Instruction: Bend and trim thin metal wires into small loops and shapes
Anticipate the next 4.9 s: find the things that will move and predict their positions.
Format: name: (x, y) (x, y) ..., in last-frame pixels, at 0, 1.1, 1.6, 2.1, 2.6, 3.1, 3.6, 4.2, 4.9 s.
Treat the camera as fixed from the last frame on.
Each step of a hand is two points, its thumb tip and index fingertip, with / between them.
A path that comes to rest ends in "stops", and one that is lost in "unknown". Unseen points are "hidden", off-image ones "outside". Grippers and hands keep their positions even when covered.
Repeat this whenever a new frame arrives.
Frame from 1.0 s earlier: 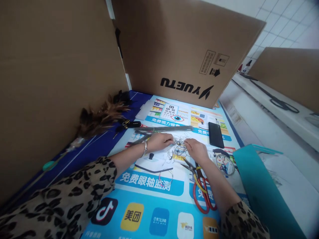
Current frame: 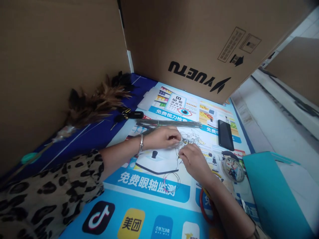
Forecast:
small twisted piece of thin metal wire: (180, 145) (185, 148) (187, 147) (188, 147) (188, 146) (188, 147) (190, 149) (189, 152) (189, 147)
left hand: (178, 142)/(180, 143) (179, 154)/(179, 156) (182, 148)/(180, 151) (186, 144)/(184, 146) (187, 145)/(186, 145) (186, 145)/(187, 153) (190, 149)/(188, 154) (189, 154)/(184, 158) (187, 143)/(185, 150)
right hand: (183, 155)/(180, 157) (191, 150)/(188, 153) (197, 152)/(189, 143) (193, 149)/(191, 143) (187, 153)/(187, 143) (193, 149)/(190, 148) (194, 152)/(188, 147) (191, 155)/(191, 161) (200, 144)/(195, 145)

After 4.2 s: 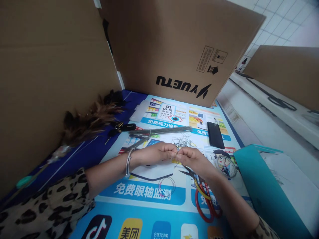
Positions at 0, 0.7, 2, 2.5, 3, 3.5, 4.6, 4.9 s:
small twisted piece of thin metal wire: (177, 153) (178, 149) (176, 153) (172, 147) (170, 144) (171, 143) (181, 150) (178, 149)
left hand: (177, 155)/(174, 160) (174, 145)/(174, 152) (174, 151)/(172, 156) (169, 140)/(168, 145) (167, 137)/(168, 143) (168, 138)/(169, 143) (172, 144)/(172, 147) (171, 142)/(172, 147)
right hand: (179, 155)/(180, 162) (187, 145)/(184, 147) (182, 158)/(177, 154) (206, 142)/(204, 145) (194, 151)/(194, 151) (192, 155)/(193, 156) (194, 139)/(194, 141) (193, 138)/(192, 139)

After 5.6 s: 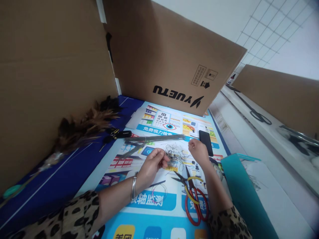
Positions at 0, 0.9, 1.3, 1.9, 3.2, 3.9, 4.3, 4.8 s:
right hand: (193, 145)/(190, 145) (177, 142)/(179, 145) (180, 141)/(179, 143) (175, 145)/(175, 148) (172, 146)/(172, 144) (173, 145)/(169, 145) (174, 144)/(173, 138) (173, 145)/(170, 143)

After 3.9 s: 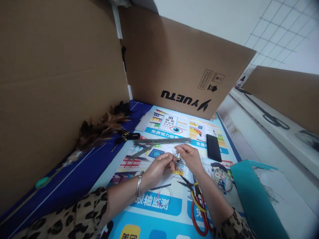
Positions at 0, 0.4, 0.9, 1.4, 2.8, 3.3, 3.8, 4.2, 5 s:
left hand: (172, 155)/(176, 161) (173, 155)/(177, 161) (172, 155)/(175, 160) (174, 155)/(177, 161) (176, 160)/(178, 166) (176, 161)/(181, 164) (170, 150)/(172, 151) (169, 150)/(171, 151) (171, 153)/(171, 156)
right hand: (179, 148)/(175, 148) (180, 148)/(179, 141) (179, 148)/(176, 146) (180, 148)/(178, 151) (181, 148)/(178, 151) (179, 151)/(178, 153) (177, 152)/(173, 155) (173, 162)/(169, 163) (175, 162)/(175, 164)

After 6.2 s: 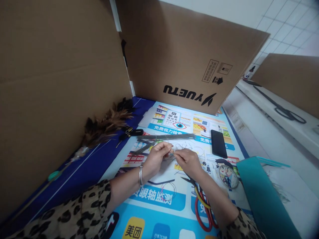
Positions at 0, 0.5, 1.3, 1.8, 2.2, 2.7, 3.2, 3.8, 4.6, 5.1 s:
small twisted piece of thin metal wire: (172, 152) (173, 152) (174, 153) (174, 152) (174, 152) (174, 152) (174, 152) (181, 157) (176, 152) (174, 150)
left hand: (171, 146)/(172, 148) (172, 147)/(173, 149) (171, 146)/(173, 148) (171, 147)/(173, 149) (172, 146)/(172, 148) (172, 147)/(173, 149) (172, 147)/(173, 150) (182, 163)/(181, 166) (172, 147)/(172, 149) (169, 145)/(170, 147)
right hand: (176, 155)/(173, 156) (178, 156)/(175, 159) (177, 158)/(175, 160) (178, 156)/(177, 157) (179, 155)/(177, 156) (178, 155)/(176, 157) (177, 157)/(176, 159) (183, 154)/(180, 154) (191, 146)/(189, 147) (180, 144)/(180, 142)

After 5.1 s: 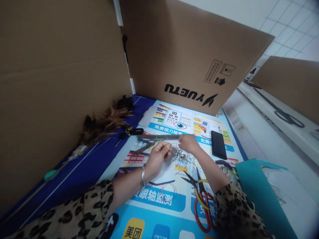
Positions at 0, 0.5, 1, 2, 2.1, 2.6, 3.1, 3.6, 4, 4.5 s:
small twisted piece of thin metal wire: (174, 151) (176, 151) (180, 153) (179, 155) (179, 156) (182, 157) (181, 155) (184, 156) (182, 158) (170, 150)
left hand: (171, 146)/(171, 148) (172, 146)/(173, 148) (174, 147)/(175, 149) (178, 152)/(178, 158) (179, 154)/(178, 160) (182, 160)/(182, 163) (183, 159)/(180, 164) (183, 161)/(184, 161) (183, 163)/(184, 163) (171, 144)/(171, 142)
right hand: (181, 145)/(180, 142) (185, 145)/(183, 143) (188, 146)/(185, 148) (180, 151)/(179, 150) (181, 152)/(178, 149) (183, 152)/(183, 152) (184, 151)/(182, 152) (186, 149)/(184, 152) (184, 153)/(183, 156) (176, 156)/(176, 162)

